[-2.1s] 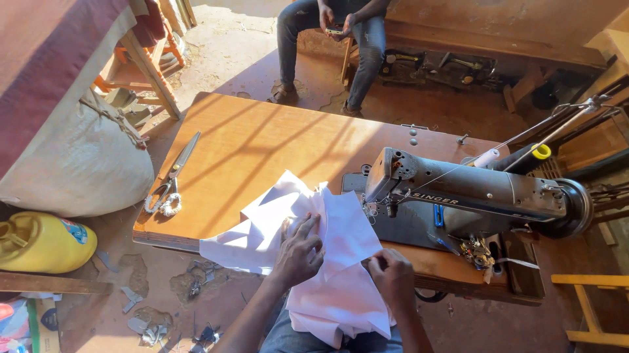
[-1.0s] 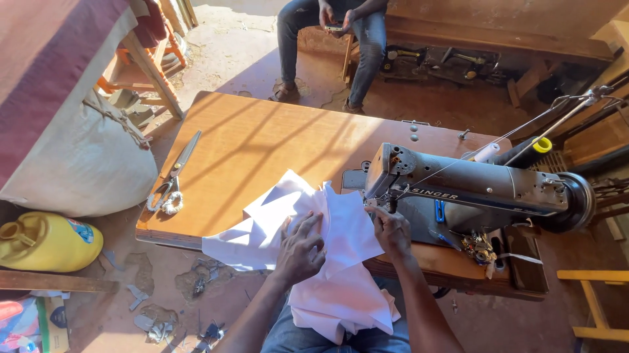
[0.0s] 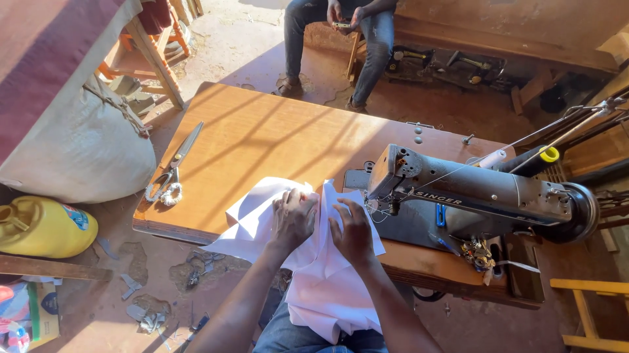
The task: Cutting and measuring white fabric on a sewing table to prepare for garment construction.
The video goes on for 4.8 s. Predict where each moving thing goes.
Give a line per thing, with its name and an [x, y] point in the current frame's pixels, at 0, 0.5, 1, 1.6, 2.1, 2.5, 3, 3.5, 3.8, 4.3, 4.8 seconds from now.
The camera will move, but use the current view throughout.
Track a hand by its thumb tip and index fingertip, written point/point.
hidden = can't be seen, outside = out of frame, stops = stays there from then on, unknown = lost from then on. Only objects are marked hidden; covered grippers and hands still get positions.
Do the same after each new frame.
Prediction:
white fabric garment piece: [322, 260] [314, 253] [314, 250] [318, 251] [319, 266] [338, 274] [351, 302] [249, 198] [296, 218] [307, 223] [378, 337]
left hand: [317, 210]/[314, 206] [316, 203]/[312, 194] [314, 204]/[309, 193] [315, 251]/[308, 236] [303, 276]/[302, 277] [311, 276]/[296, 261] [293, 254]/[292, 255] [261, 122]/[258, 112] [294, 172]/[295, 165] [260, 182]/[267, 179] [343, 331]/[355, 335]
right hand: [331, 217]/[333, 206] [319, 191]/[320, 187] [317, 190]/[320, 186] [315, 192]/[318, 195] [326, 211]/[333, 208] [413, 264]/[408, 238] [441, 318]/[437, 266] [368, 317]/[361, 300] [369, 312]/[370, 304] [420, 305]/[425, 287] [464, 307]/[439, 261]

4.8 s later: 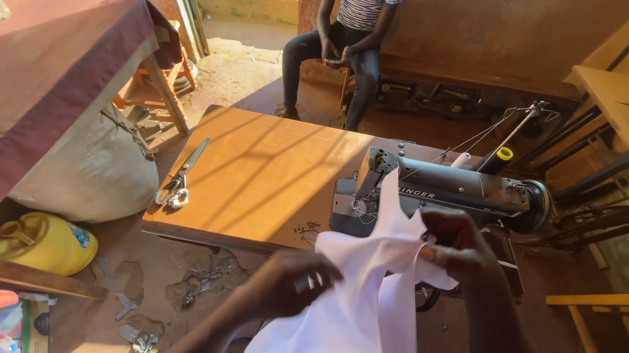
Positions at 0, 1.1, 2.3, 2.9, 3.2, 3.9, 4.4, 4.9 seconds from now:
white fabric garment piece: [359, 289] [341, 292] [339, 275] [341, 280] [343, 277] [342, 276] [349, 272] [338, 266]
left hand: [330, 282]/[339, 284] [290, 255]/[293, 250] [359, 245]/[358, 231] [355, 244]/[359, 229] [351, 236]/[360, 227] [348, 239]/[359, 223] [350, 237]/[359, 224] [345, 223]/[351, 210]
right hand: [425, 256]/[407, 227] [386, 259]/[388, 255] [380, 212]/[374, 207] [379, 329]/[389, 321] [409, 303]/[402, 287] [392, 295]/[396, 311] [432, 255]/[444, 243] [344, 267]/[354, 237]

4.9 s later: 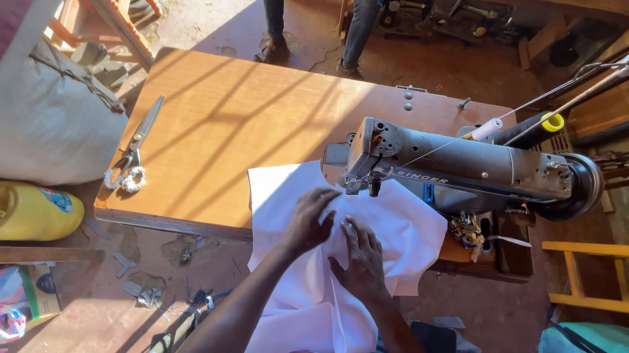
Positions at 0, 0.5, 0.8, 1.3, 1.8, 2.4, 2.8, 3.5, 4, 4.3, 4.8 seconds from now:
white fabric garment piece: [324, 260] [323, 258] [322, 254] [326, 257] [328, 258] [335, 258] [338, 253] [345, 239] [345, 234] stops
left hand: [333, 210]/[340, 193] [288, 206]/[257, 191] [282, 193]/[265, 166] [333, 220]/[341, 212] [338, 219]/[350, 208] [338, 226]/[351, 207] [342, 224]/[351, 205] [344, 215]/[350, 209] [342, 212]/[349, 205] stops
right hand: [332, 256]/[344, 224] [340, 242]/[343, 225] [340, 243]/[342, 225] [326, 257]/[343, 225] [321, 286]/[337, 271] [355, 287]/[348, 282] [363, 273]/[359, 269] [369, 206]/[377, 203] [365, 189]/[373, 187] [360, 193]/[375, 187] [366, 189]/[370, 181]

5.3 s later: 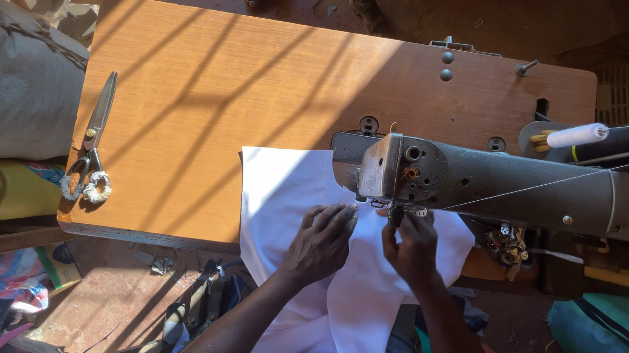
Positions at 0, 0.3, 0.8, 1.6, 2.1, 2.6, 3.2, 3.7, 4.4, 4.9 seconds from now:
white fabric garment piece: [352, 255] [350, 265] [347, 265] [346, 260] [338, 253] [344, 274] [334, 246] [332, 256] stops
left hand: [347, 231]/[358, 219] [347, 232]/[356, 219] [349, 238]/[360, 210] [348, 226]/[358, 197] [346, 230]/[357, 200] [345, 228]/[358, 199] [300, 264]/[308, 260] [279, 286]/[278, 275] [222, 268]/[213, 290] [240, 284]/[254, 268]
right hand: [391, 221]/[376, 212] [358, 253]/[363, 223] [354, 248]/[359, 213] [370, 216]/[372, 198] [390, 131]/[393, 132] [403, 311]/[388, 310] [383, 290]/[373, 279] [360, 305]/[367, 293] [387, 313]/[391, 284] [376, 345]/[370, 322]

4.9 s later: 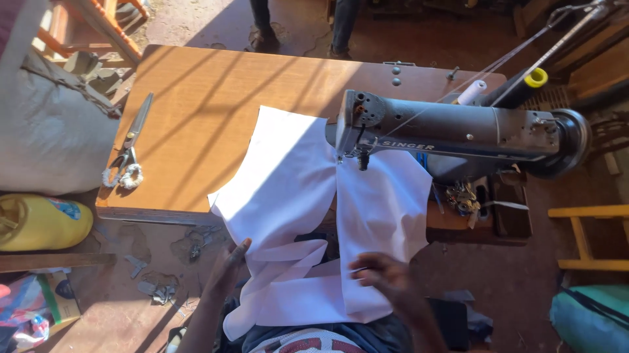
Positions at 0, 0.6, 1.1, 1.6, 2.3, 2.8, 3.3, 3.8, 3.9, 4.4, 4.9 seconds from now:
left hand: [248, 240]/[259, 236] [246, 236]/[258, 233] [237, 223]/[243, 233] [244, 221]/[236, 209] [352, 286]/[343, 258] [344, 262]/[338, 261] [347, 261]/[342, 259] [354, 270]/[347, 273] [345, 269]/[342, 273] [334, 263]/[333, 272] [348, 269]/[345, 275]
right hand: [362, 274]/[357, 261] [324, 331]/[317, 317] [327, 261]/[323, 262] [323, 266]/[323, 275] [413, 263]/[417, 251] [398, 271]/[393, 256] [395, 266]/[390, 255] [397, 265]/[391, 252] [413, 264]/[396, 252] [381, 265]/[368, 259] [368, 252]/[354, 242]

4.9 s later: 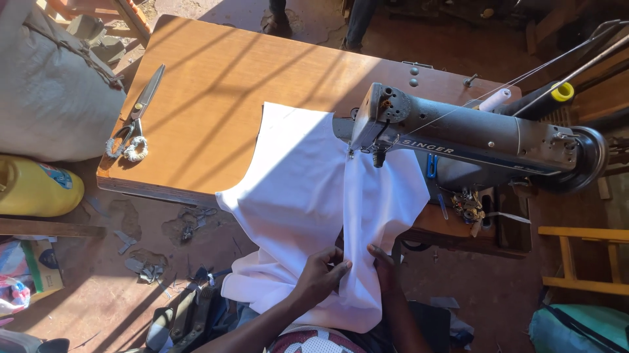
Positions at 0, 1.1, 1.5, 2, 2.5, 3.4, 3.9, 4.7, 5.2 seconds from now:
left hand: [351, 262]/[347, 268] [339, 254]/[332, 265] [339, 254]/[336, 264] [338, 254]/[333, 264] [338, 255]/[332, 265] [342, 275]/[340, 243] [334, 247]/[342, 242] stops
right hand: [370, 248]/[356, 237] [356, 249]/[352, 238] [347, 245]/[347, 234] [341, 244]/[346, 237] [338, 243]/[344, 234] [348, 249]/[348, 241] [355, 244]/[351, 239] [363, 249]/[357, 243] [370, 247]/[376, 228]

